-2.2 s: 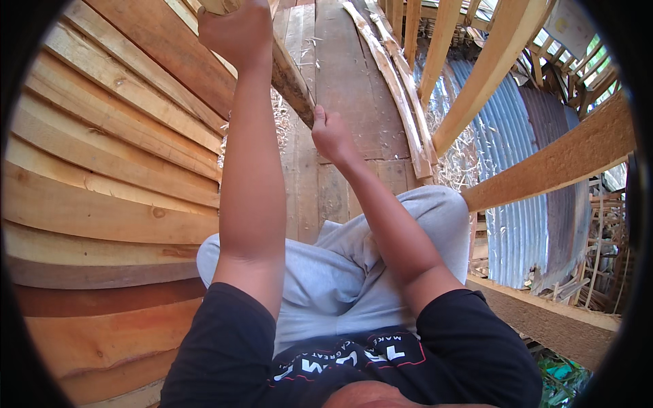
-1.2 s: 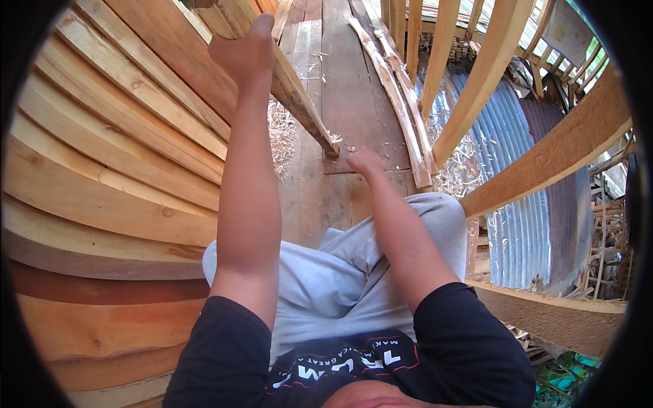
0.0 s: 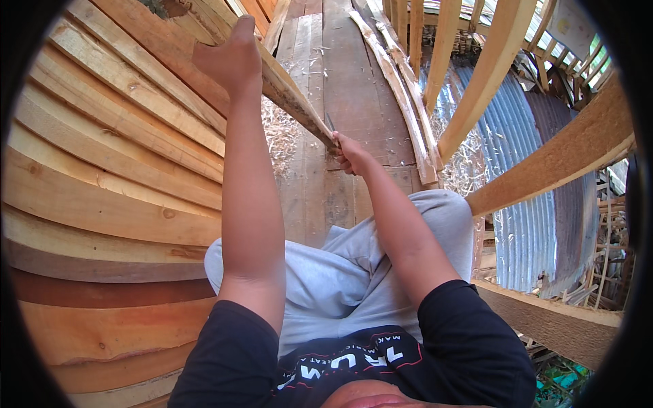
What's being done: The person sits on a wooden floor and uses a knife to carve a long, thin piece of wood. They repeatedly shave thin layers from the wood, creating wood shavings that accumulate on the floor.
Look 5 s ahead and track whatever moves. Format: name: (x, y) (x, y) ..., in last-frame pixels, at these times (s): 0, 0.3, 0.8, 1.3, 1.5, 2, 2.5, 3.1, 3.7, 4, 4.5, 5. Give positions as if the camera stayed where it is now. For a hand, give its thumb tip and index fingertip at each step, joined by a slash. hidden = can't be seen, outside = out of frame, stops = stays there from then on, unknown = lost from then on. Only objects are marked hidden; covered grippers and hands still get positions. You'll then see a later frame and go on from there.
long wooden stick with bark patch: (276, 82) (276, 83) (270, 91) (272, 91) (273, 91) (271, 91) (244, 106) (209, 140) (205, 136) (202, 146) (200, 138) (195, 148)
carving knife: (335, 134) (336, 135) (340, 116) (378, 95) (340, 113) (413, 120) (327, 111) (328, 144) (317, 135) (295, 160) (303, 164) (291, 164)
left hand: (245, 19)/(232, 21) (247, 21)/(232, 21) (239, 31)/(220, 31) (236, 31)/(224, 30) (237, 29)/(227, 30) (239, 30)/(222, 30) (214, 69)/(202, 70) (184, 115)/(172, 123) (185, 115)/(171, 121) (164, 118)/(152, 123) (171, 108)/(170, 117) (167, 122)/(168, 134)
right hand: (334, 131)/(341, 151) (336, 132)/(346, 151) (341, 117)/(353, 140) (380, 96)/(369, 117) (348, 120)/(345, 135) (396, 117)/(386, 118) (332, 122)/(334, 118) (333, 150)/(337, 165) (330, 135)/(339, 162) (304, 154)/(316, 177) (312, 159)/(319, 176) (303, 159)/(310, 174)

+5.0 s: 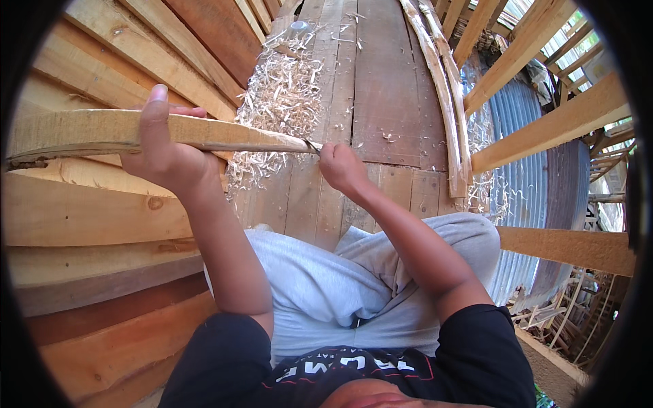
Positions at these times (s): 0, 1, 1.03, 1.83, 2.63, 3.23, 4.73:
long wooden stick with bark patch: (202, 134) (214, 132) (216, 129) (214, 135) (210, 139) (206, 139) (188, 134)
carving knife: (312, 147) (316, 138) (317, 137) (318, 145) (318, 145) (318, 148) (339, 141)
left hand: (158, 88)/(158, 108) (175, 89)/(165, 94) (176, 87)/(166, 91) (176, 91)/(184, 99) (166, 91)/(172, 114) (166, 96)/(163, 109) (157, 90)/(158, 107)
right hand: (329, 146)/(331, 162) (328, 142)/(332, 160) (332, 143)/(335, 161) (335, 142)/(336, 159) (330, 139)/(332, 159) (332, 143)/(338, 161) (340, 137)/(354, 157)

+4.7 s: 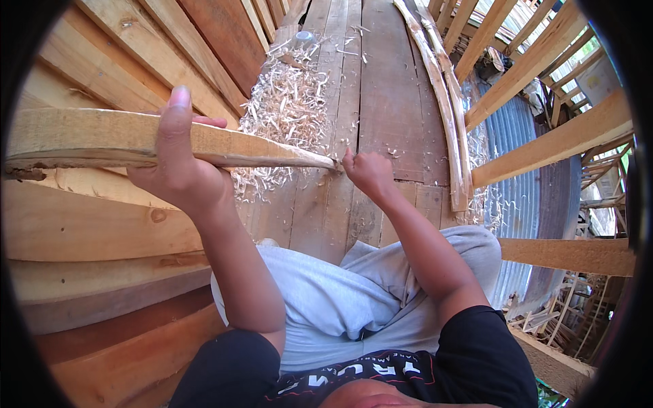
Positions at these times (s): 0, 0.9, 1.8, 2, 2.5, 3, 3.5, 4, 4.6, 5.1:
long wooden stick with bark patch: (214, 146) (217, 155) (220, 152) (220, 152) (217, 153) (222, 141) (257, 113) (237, 130) (292, 130) (269, 130)
carving knife: (346, 156) (363, 147) (352, 173) (372, 158) (352, 141) (341, 163) (342, 168) (321, 145) (334, 150) (325, 150)
left hand: (181, 92)/(179, 113) (169, 118)/(173, 121) (173, 110)/(168, 110) (168, 112)/(175, 120) (168, 111)/(174, 120) (180, 77)/(181, 93) (247, 57)/(206, 48) (258, 77)/(220, 52) (288, 86)/(279, 72) (253, 82)/(254, 65)
right hand: (347, 153)/(360, 172) (362, 145)/(366, 155) (355, 166)/(355, 176) (364, 158)/(367, 163) (354, 148)/(350, 152) (347, 166)/(344, 180) (344, 166)/(340, 183) (332, 152)/(331, 175) (348, 156)/(344, 173) (342, 152)/(341, 169)

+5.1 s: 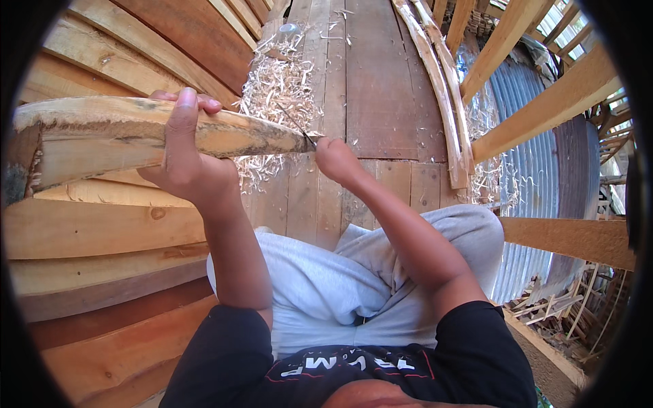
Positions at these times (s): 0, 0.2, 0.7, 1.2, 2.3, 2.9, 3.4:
long wooden stick with bark patch: (204, 134) (204, 138) (208, 138) (183, 139) (180, 137) (175, 132) (181, 149)
carving knife: (306, 137) (311, 137) (323, 136) (316, 139) (320, 140) (330, 140) (328, 143)
left hand: (185, 98)/(180, 85) (187, 104)/(177, 95) (199, 103)/(178, 96) (189, 103)/(171, 98) (223, 107)/(191, 89) (202, 109)/(186, 92) (180, 140)/(171, 115)
right hand: (321, 137)/(326, 154) (321, 134)/(325, 154) (331, 135)/(336, 156) (322, 135)/(328, 154) (331, 140)/(334, 149) (334, 142)/(340, 149) (336, 134)/(343, 150)

